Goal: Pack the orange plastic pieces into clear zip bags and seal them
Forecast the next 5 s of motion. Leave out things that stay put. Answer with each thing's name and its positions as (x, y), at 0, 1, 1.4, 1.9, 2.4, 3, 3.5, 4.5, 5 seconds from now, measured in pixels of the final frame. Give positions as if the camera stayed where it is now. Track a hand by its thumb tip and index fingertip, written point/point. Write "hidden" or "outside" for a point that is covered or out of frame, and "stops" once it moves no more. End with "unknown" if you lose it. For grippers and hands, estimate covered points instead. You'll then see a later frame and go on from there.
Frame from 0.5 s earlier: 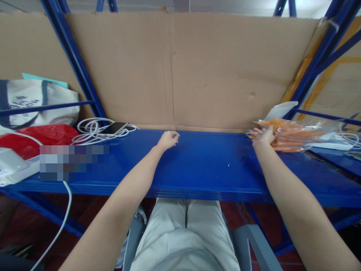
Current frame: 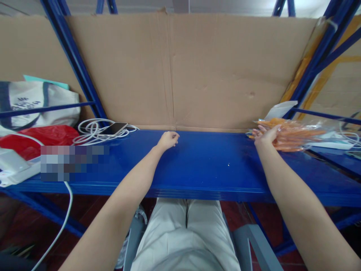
clear plastic bag with colorful header: (279, 125) (277, 125) (249, 129) (216, 134) (200, 140) (200, 139) (201, 137) (199, 135) (208, 126)
bunch of orange plastic pieces: (275, 123) (275, 124) (246, 129) (211, 136) (200, 140) (200, 140) (200, 137) (199, 136) (206, 128)
left hand: (176, 137)/(180, 138) (177, 137)/(180, 139) (177, 137)/(180, 139) (177, 138)/(180, 138) (181, 143)/(184, 142) (187, 147)/(187, 144) (186, 138)/(186, 138) (189, 141)/(187, 143) (196, 124)/(195, 130)

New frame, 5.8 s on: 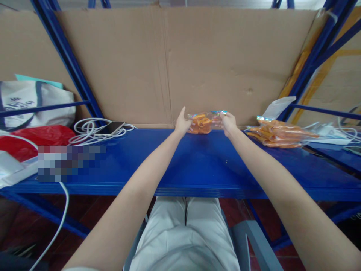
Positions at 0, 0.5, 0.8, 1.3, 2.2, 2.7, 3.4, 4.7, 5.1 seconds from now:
clear plastic bag with colorful header: (205, 122) (204, 126) (205, 122) (204, 128) (207, 124) (207, 121) (204, 98) (140, 124) (139, 124)
bunch of orange plastic pieces: (202, 124) (203, 127) (203, 124) (203, 129) (206, 129) (205, 129) (205, 135) (202, 139) (203, 138)
left hand: (196, 119)/(191, 110) (191, 129)/(194, 127) (195, 123)/(196, 123) (195, 127)/(198, 130) (199, 122)/(201, 126) (196, 117)/(198, 119) (188, 92)/(187, 96) (150, 136)/(146, 128) unknown
right hand: (220, 112)/(217, 113) (211, 122)/(212, 124) (215, 118)/(214, 119) (210, 130)/(210, 123) (217, 123)/(218, 120) (219, 115)/(218, 114) (216, 83)/(218, 86) (198, 137)/(193, 131) unknown

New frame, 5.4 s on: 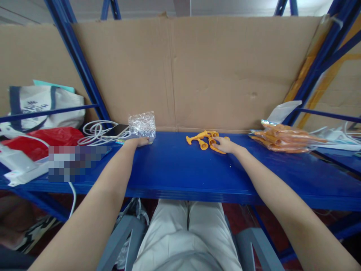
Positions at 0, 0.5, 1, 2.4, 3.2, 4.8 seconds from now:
clear plastic bag with colorful header: (285, 133) (285, 133) (285, 133) (285, 133) (285, 133) (218, 131)
bunch of orange plastic pieces: (206, 141) (207, 140) (206, 141) (208, 136) (213, 139) (213, 139)
bunch of orange plastic pieces: (280, 132) (280, 132) (280, 132) (280, 132) (280, 132) (214, 131)
right hand: (211, 144)/(208, 139) (210, 144)/(208, 136) (207, 141)/(203, 134) (206, 144)/(203, 142) (229, 122)/(223, 126) (216, 123)/(213, 138)

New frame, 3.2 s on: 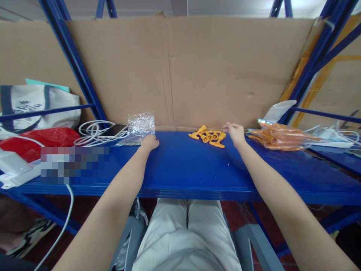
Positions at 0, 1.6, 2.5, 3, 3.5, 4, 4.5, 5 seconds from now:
clear plastic bag with colorful header: (281, 132) (215, 130) (204, 135) (207, 137) (208, 133) (209, 131) (211, 124) (213, 123)
bunch of orange plastic pieces: (277, 132) (212, 131) (204, 135) (207, 135) (206, 132) (208, 131) (209, 127) (212, 129)
left hand: (157, 140)/(156, 140) (178, 142)/(179, 130) (190, 136)/(189, 138) (195, 150)/(190, 145) (195, 133)/(193, 134) (195, 129)/(195, 130) (203, 126)/(199, 124) (208, 125)/(207, 127)
right hand: (226, 122)/(221, 126) (214, 123)/(211, 137) (217, 125)/(210, 130) (214, 125)/(210, 137) (221, 124)/(212, 130) (222, 132)/(221, 133) (222, 111)/(226, 111) (227, 104)/(229, 103)

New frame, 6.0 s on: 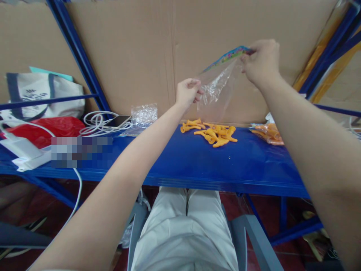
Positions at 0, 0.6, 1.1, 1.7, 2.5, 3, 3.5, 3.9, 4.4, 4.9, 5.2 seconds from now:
clear plastic bag with colorful header: (220, 81) (202, 128) (198, 133) (199, 128) (195, 127) (200, 133) (200, 133) (202, 134) (200, 139) (191, 130) (190, 128)
left hand: (199, 82)/(199, 83) (184, 131)/(187, 130) (187, 121)/(185, 127) (187, 122)/(188, 128) (176, 117)/(179, 124) (188, 122)/(185, 126) (186, 122)/(184, 125) (187, 120)/(185, 126) (187, 118)/(183, 124) (168, 116)/(171, 118) (167, 111)/(171, 116)

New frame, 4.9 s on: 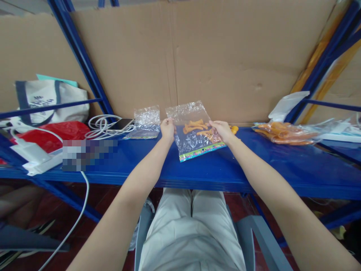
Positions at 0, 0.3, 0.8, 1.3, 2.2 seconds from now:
clear plastic bag with colorful header: (193, 131) (192, 129) (200, 115) (205, 111) (211, 113)
left hand: (170, 117)/(173, 120) (169, 113)/(174, 118) (185, 116)/(184, 126) (189, 120)/(185, 126) (205, 137)/(202, 117)
right hand: (206, 119)/(208, 126) (205, 121)/(207, 125) (216, 114)/(216, 118) (221, 111)/(219, 115) (225, 114)/(222, 119)

